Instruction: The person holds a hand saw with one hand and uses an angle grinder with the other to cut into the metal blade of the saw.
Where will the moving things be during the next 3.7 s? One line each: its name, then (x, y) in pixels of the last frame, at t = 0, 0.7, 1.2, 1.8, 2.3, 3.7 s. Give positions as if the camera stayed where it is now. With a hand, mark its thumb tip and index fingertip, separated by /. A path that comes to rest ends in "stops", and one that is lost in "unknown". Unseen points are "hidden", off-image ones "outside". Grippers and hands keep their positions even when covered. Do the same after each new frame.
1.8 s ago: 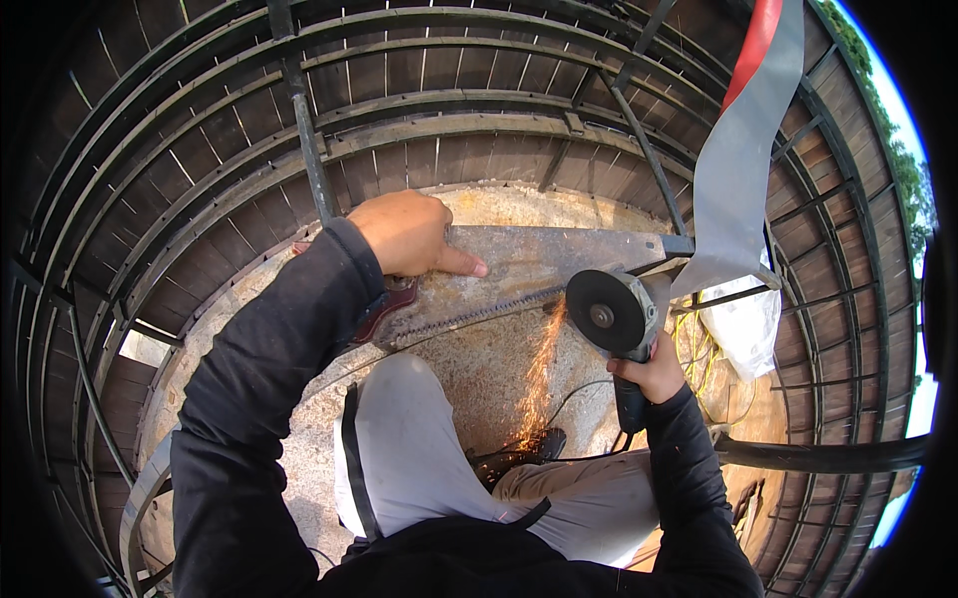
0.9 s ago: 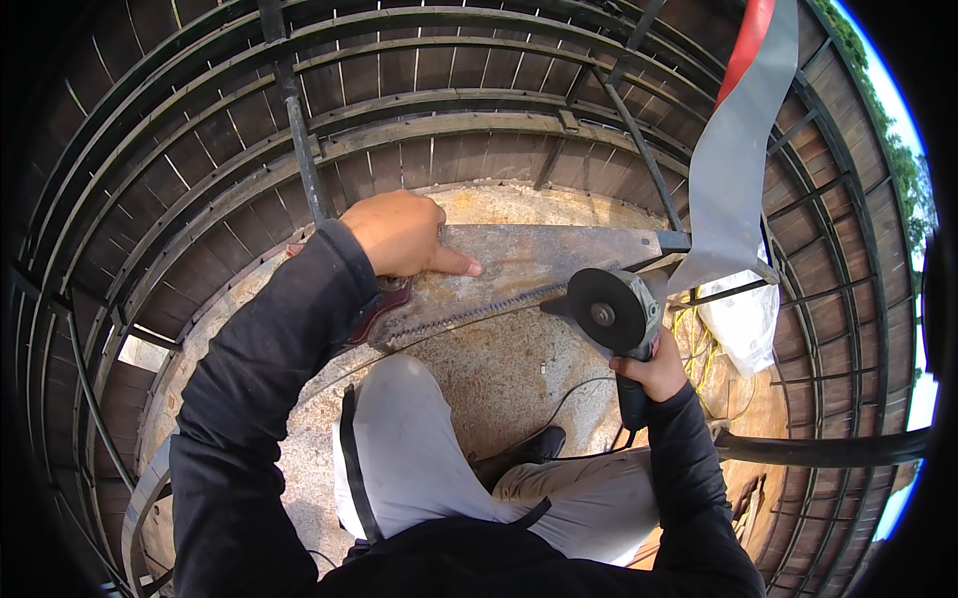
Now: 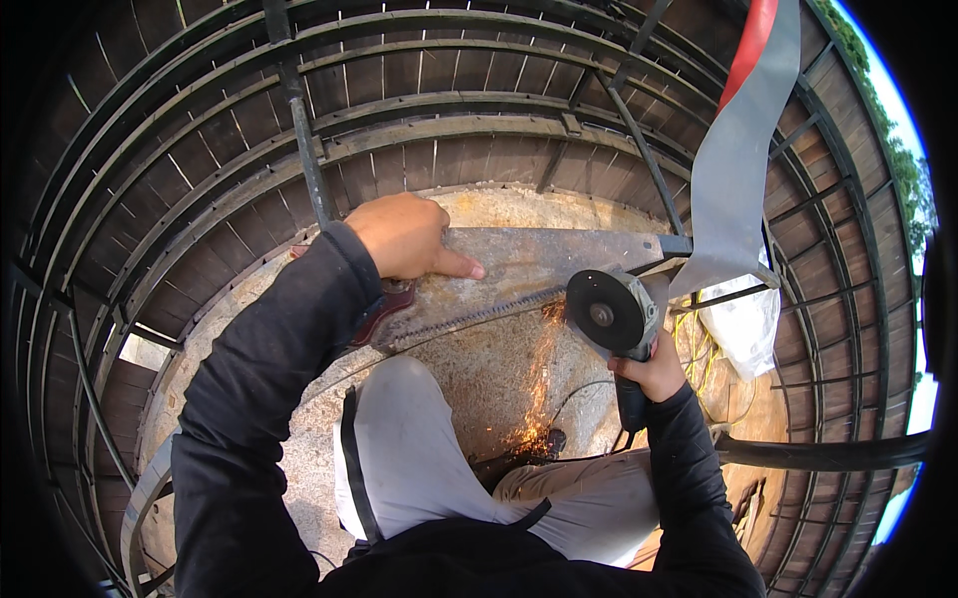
angle grinder with black disc: (621, 326) (620, 335) (620, 329) (621, 329) (618, 329) (638, 340)
right hand: (611, 366)/(617, 340) (611, 369)/(620, 332) (612, 367)/(616, 330) (612, 366)/(618, 329) (610, 366)/(615, 331) (629, 379)/(637, 345)

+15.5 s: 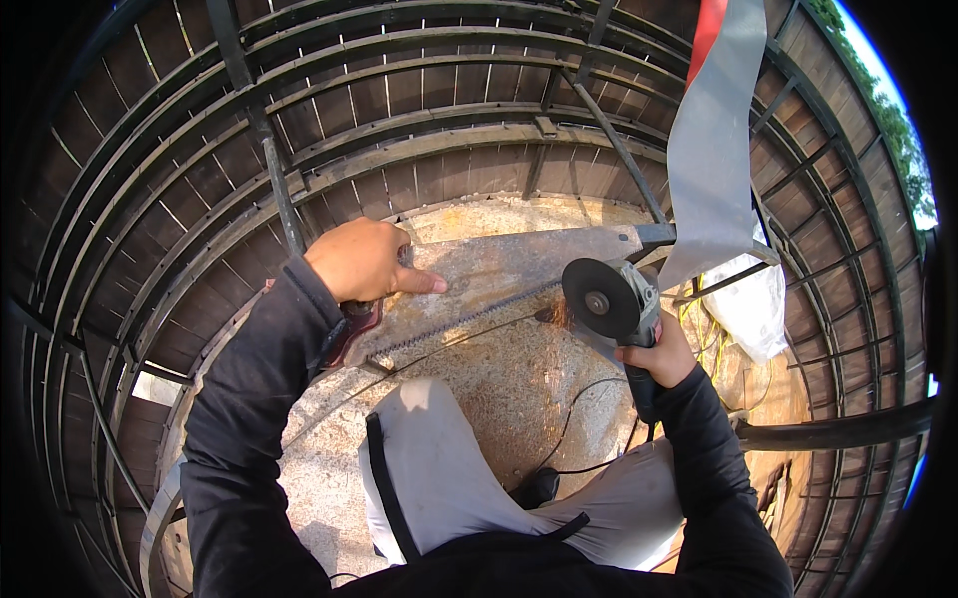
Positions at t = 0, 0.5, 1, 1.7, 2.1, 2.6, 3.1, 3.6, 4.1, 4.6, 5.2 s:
hand saw with red handle: (469, 281) (468, 281) (468, 275) (468, 277) (467, 277) (468, 279) (468, 276) (468, 278) (429, 284) (414, 298) (422, 302)
angle grinder with black disc: (623, 315) (620, 315) (640, 314) (623, 317) (622, 315) (622, 313) (622, 314) (625, 316) (667, 322) (647, 334) (620, 343)
left hand: (443, 292)/(387, 267) (443, 295)/(389, 266) (439, 292)/(382, 270) (437, 293)/(378, 269) (438, 293)/(380, 269) (442, 291)/(385, 272) (442, 291)/(385, 267) (444, 291)/(388, 264) (400, 301)/(352, 267) (393, 306)/(344, 269) (458, 285)/(405, 274)
right hand: (618, 355)/(623, 322) (617, 354)/(621, 323) (633, 354)/(638, 317) (617, 356)/(623, 313) (617, 353)/(622, 312) (618, 351)/(623, 313) (617, 351)/(621, 309) (621, 355)/(626, 310) (655, 362)/(663, 327) (641, 374)/(646, 336) (615, 387)/(621, 341)

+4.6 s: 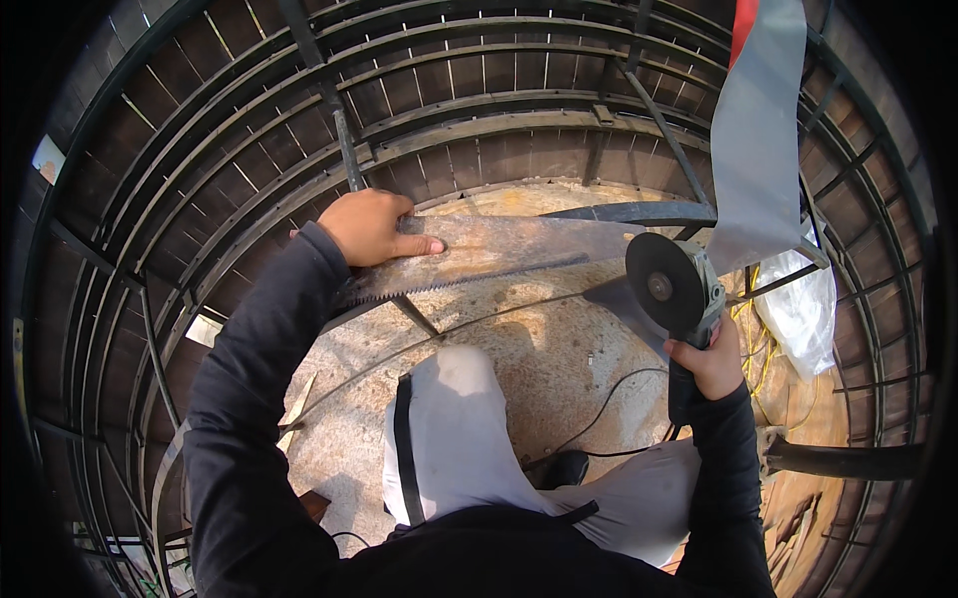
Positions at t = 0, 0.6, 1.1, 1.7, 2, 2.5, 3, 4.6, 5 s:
angle grinder with black disc: (680, 306) (653, 314) (641, 313) stops
left hand: (439, 254)/(401, 223) (500, 240)/(455, 232) stops
right hand: (670, 346)/(679, 310) (643, 356)/(655, 313) (631, 355)/(643, 314) (621, 351)/(630, 312) (621, 350)/(631, 314) (624, 347)/(629, 313) stops

